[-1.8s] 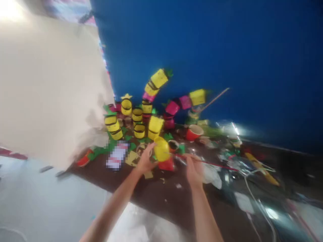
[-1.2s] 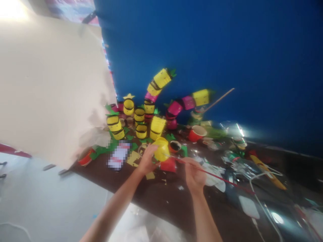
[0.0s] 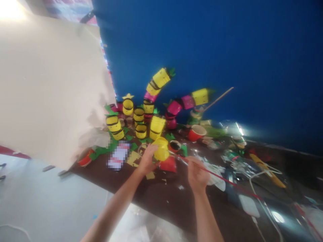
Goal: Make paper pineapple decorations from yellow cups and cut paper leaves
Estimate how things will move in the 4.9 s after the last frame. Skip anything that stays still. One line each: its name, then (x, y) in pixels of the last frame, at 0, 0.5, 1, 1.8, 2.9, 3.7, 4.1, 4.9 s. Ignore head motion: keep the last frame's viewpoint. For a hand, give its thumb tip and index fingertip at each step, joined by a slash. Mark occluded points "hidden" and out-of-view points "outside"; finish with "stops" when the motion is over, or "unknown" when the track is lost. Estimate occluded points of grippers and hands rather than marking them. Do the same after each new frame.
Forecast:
long red paintbrush: (208, 172) (208, 176) (208, 175) (208, 176) (209, 164) (214, 167) (217, 170) (218, 168)
right hand: (190, 161)/(187, 160) (187, 163)/(184, 162) (188, 163)/(184, 162) (187, 162)/(183, 161) (191, 157)/(187, 158) (200, 158)/(195, 159) (198, 159)/(193, 159) (203, 158)/(199, 159)

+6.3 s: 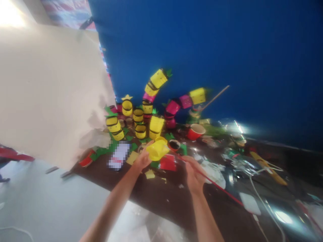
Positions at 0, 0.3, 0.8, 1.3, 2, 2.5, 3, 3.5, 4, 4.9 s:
plain yellow cup: (157, 149) (157, 153) (159, 155) (161, 158) (159, 153) (154, 145) (149, 144) (141, 141) (142, 141) (144, 140)
long red paintbrush: (202, 174) (211, 179) (211, 179) (219, 177) (214, 177) (212, 177) (204, 171) (191, 155) (173, 135) (180, 137)
left hand: (149, 152)/(153, 142) (147, 151)/(152, 141) (150, 154)/(154, 142) (154, 158)/(157, 143) (151, 153)/(154, 141) (144, 145)/(151, 140) (139, 143)/(150, 139) (132, 143)/(141, 137) (134, 143)/(141, 139) (136, 142)/(143, 137)
right hand: (187, 163)/(183, 160) (194, 167)/(189, 166) (193, 166)/(188, 165) (210, 173)/(201, 171) (204, 169)/(197, 166) (202, 168)/(195, 166) (196, 157)/(193, 152) (178, 148)/(177, 148) (168, 139)/(165, 142) (178, 134)/(176, 137)

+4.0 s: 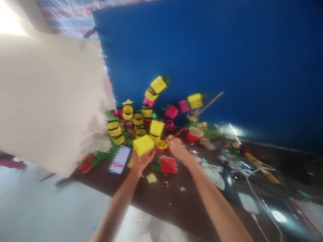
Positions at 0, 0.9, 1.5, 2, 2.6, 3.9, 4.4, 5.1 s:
plain yellow cup: (143, 145) (145, 143) (148, 144) (149, 146) (149, 146) (152, 149) (152, 150) (154, 151)
long red paintbrush: (173, 138) (180, 140) (189, 178) (187, 184) (189, 182) (193, 184) (201, 192) (201, 191)
left hand: (135, 147)/(142, 143) (137, 145)/(143, 141) (139, 146)/(148, 142) (140, 147)/(147, 143) (141, 146)/(147, 142) (143, 146)/(149, 142) (143, 146)/(149, 141) (147, 148)/(152, 142)
right hand: (168, 142)/(165, 145) (178, 137)/(176, 140) (177, 165)/(171, 161) (173, 170)/(167, 169) (175, 168)/(169, 167) (178, 168)/(173, 166) (183, 174)/(176, 176) (181, 171)/(176, 167)

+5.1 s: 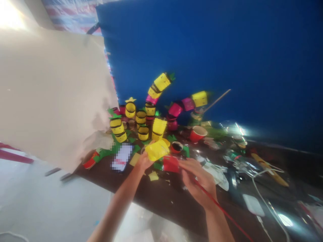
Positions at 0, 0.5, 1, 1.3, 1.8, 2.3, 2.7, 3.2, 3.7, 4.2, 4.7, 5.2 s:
plain yellow cup: (157, 150) (156, 149) (156, 149) (160, 154) (157, 153) (151, 143) (148, 141) stops
long red paintbrush: (205, 191) (204, 196) (216, 194) (214, 195) (210, 198) (212, 195) (183, 188) (176, 189) (176, 194) (184, 191) (177, 193) (175, 194)
left hand: (149, 147)/(154, 140) (148, 145)/(151, 139) (148, 146)/(153, 140) (151, 152)/(156, 143) (149, 148)/(153, 141) (143, 144)/(151, 139) (139, 144)/(148, 140) stops
right hand: (184, 170)/(179, 166) (186, 178)/(179, 176) (195, 176)/(189, 173) (189, 172)/(184, 168) (190, 179)/(183, 175) (195, 178)/(189, 173) (172, 173)/(168, 168) (164, 169)/(160, 166) (164, 176)/(160, 173) (172, 172)/(168, 169) (166, 175)/(161, 173) (162, 176)/(158, 175)

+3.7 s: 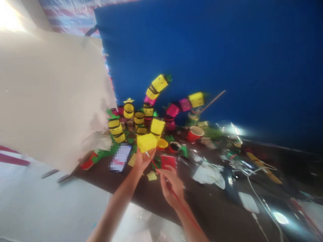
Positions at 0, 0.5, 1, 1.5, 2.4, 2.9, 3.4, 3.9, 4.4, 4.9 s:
plain yellow cup: (147, 143) (146, 142) (147, 142) (147, 142) (151, 146) (151, 146) (152, 144) (165, 150) (164, 155) (164, 156)
long red paintbrush: (173, 192) (181, 190) (174, 191) (172, 193) (190, 193) (192, 195) (201, 198) (213, 193) (213, 189) (223, 196)
left hand: (138, 144)/(146, 140) (138, 144)/(147, 141) (139, 144)/(147, 141) (138, 144)/(146, 140) (143, 144)/(150, 141) (142, 145)/(149, 141) (147, 149)/(145, 137) (163, 161)/(158, 144) (161, 164)/(164, 150) (161, 165)/(161, 150)
right hand: (162, 175)/(157, 173) (169, 171)/(165, 168) (163, 174)/(159, 172) (160, 175)/(156, 174) (176, 173)/(171, 170) (178, 176)/(173, 173) (185, 178)/(181, 175) (200, 178)/(199, 174) (192, 175)/(189, 172) (208, 174)/(198, 168)

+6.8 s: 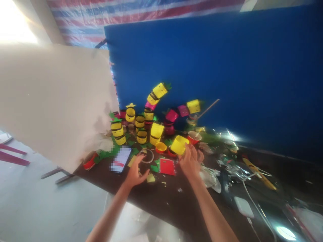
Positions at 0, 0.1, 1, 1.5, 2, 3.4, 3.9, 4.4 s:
plain yellow cup: (179, 145) (178, 145) (171, 141) (171, 141) (171, 141) (176, 139) (178, 136) (167, 144)
long red paintbrush: (191, 152) (189, 151) (184, 144) hidden hidden hidden hidden hidden
off-white paper sheet: (100, 145) (100, 145) (100, 145) (99, 145) (109, 145) (113, 153) stops
left hand: (146, 169)/(143, 156) (145, 167)/(141, 156) (144, 167)/(142, 157) (110, 150)/(109, 145) (112, 152)/(113, 150) (176, 143)/(178, 128) (177, 144)/(177, 131) (164, 154)/(172, 154)
right hand: (182, 154)/(185, 144) (181, 153)/(183, 143) (178, 154)/(179, 144) (182, 165)/(189, 157) (185, 167)/(191, 159) (197, 180)/(201, 172) (200, 181)/(196, 173) (198, 181)/(194, 176)

